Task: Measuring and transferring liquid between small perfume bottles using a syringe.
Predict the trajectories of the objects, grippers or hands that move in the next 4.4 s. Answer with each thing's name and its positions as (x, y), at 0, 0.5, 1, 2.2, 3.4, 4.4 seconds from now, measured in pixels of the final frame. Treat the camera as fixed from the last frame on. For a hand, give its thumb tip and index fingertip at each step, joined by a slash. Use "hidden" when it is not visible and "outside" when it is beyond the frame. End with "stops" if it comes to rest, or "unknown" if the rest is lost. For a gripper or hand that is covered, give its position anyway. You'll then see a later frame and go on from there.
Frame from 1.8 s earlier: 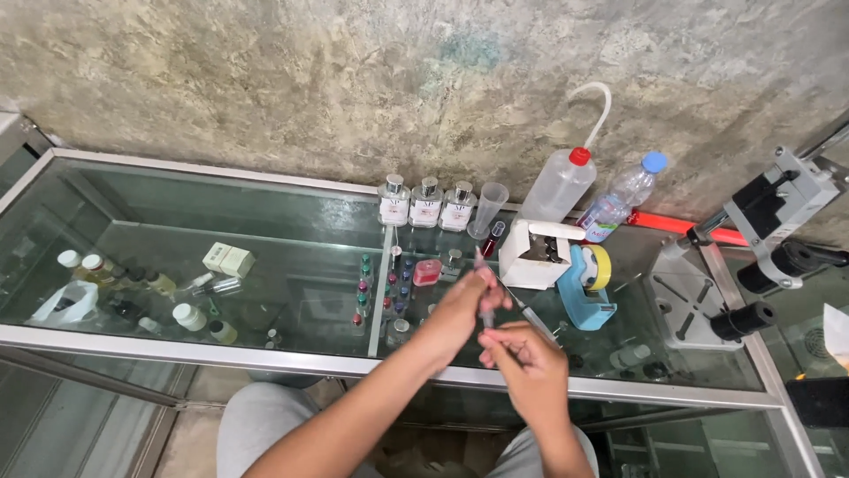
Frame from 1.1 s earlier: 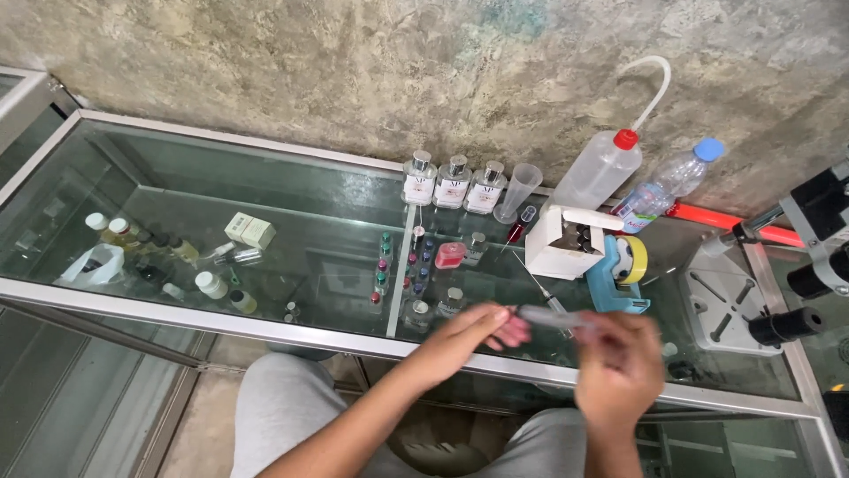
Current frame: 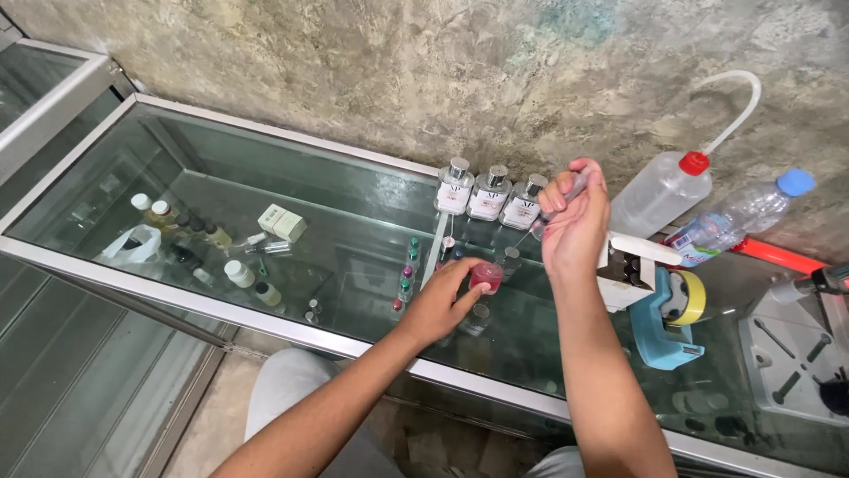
clear plastic syringe with needle: (560, 203) (525, 223) (547, 218) (552, 215) (556, 224) (561, 226)
small glass bottle of pink perfume: (486, 278) (489, 292) (506, 281) (512, 272) (510, 278) (509, 279)
left hand: (487, 287)/(490, 267) (492, 298)/(492, 285) (510, 296)/(508, 276) (510, 294)/(511, 274) (508, 304)/(513, 283) (505, 304)/(510, 282)
right hand: (597, 172)/(578, 166) (547, 193)/(527, 195) (571, 190)/(554, 184) (581, 192)/(559, 179) (590, 189)/(574, 185) (603, 187)/(590, 183)

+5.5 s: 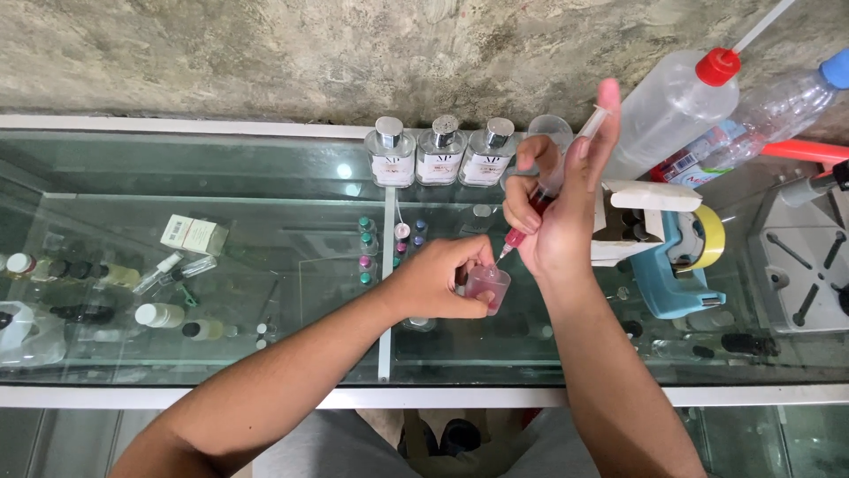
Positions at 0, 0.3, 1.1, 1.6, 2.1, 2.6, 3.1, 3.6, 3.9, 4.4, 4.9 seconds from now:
clear plastic syringe with needle: (541, 198) (555, 199) (556, 203) (556, 203) (554, 205) (517, 197) (520, 189) (531, 193) (522, 198) (535, 202) (528, 201)
right hand: (586, 143)/(607, 88) (618, 141)/(599, 107) (628, 143)/(594, 143) (609, 144)/(596, 157) (583, 160)/(597, 158) (546, 159)/(537, 130) (547, 146)/(518, 146) (572, 137)/(539, 137) (550, 145)/(529, 127) (582, 137)/(558, 138) (557, 141)/(537, 121)

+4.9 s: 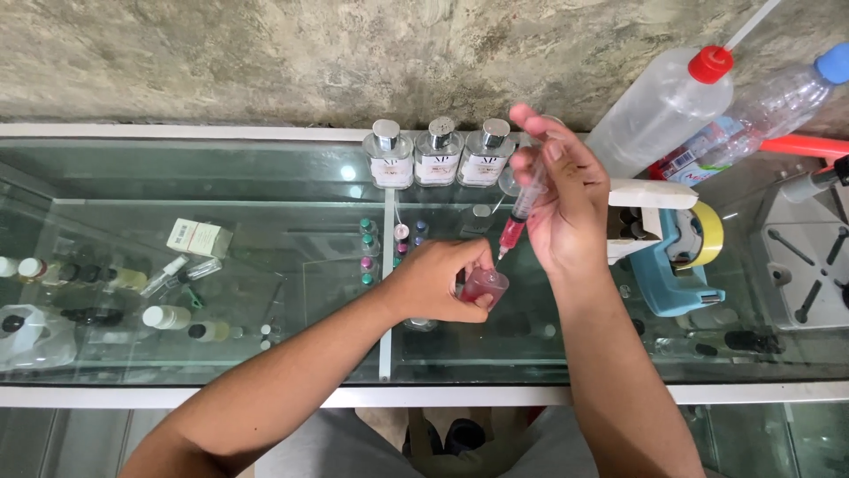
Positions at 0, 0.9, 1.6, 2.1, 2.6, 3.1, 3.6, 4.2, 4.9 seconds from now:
clear plastic syringe with needle: (525, 202) (550, 211) (545, 220) (554, 215) (555, 215) (554, 215) (548, 221) (692, 294) (591, 333)
left hand: (486, 308)/(486, 279) (487, 312)/(487, 282) (482, 305)/(477, 276) (483, 302)/(476, 273) (483, 302)/(479, 271) (487, 298)/(479, 271) (485, 289)/(472, 268) (483, 292)/(474, 270) (485, 297)/(473, 272)
right hand: (552, 143)/(533, 123) (626, 131)/(598, 126) (654, 143)/(585, 195) (627, 153)/(601, 176) (600, 161)/(605, 157) (587, 161)/(611, 154) (597, 193)/(614, 155) (761, 288)/(756, 292) (635, 337)/(612, 327)

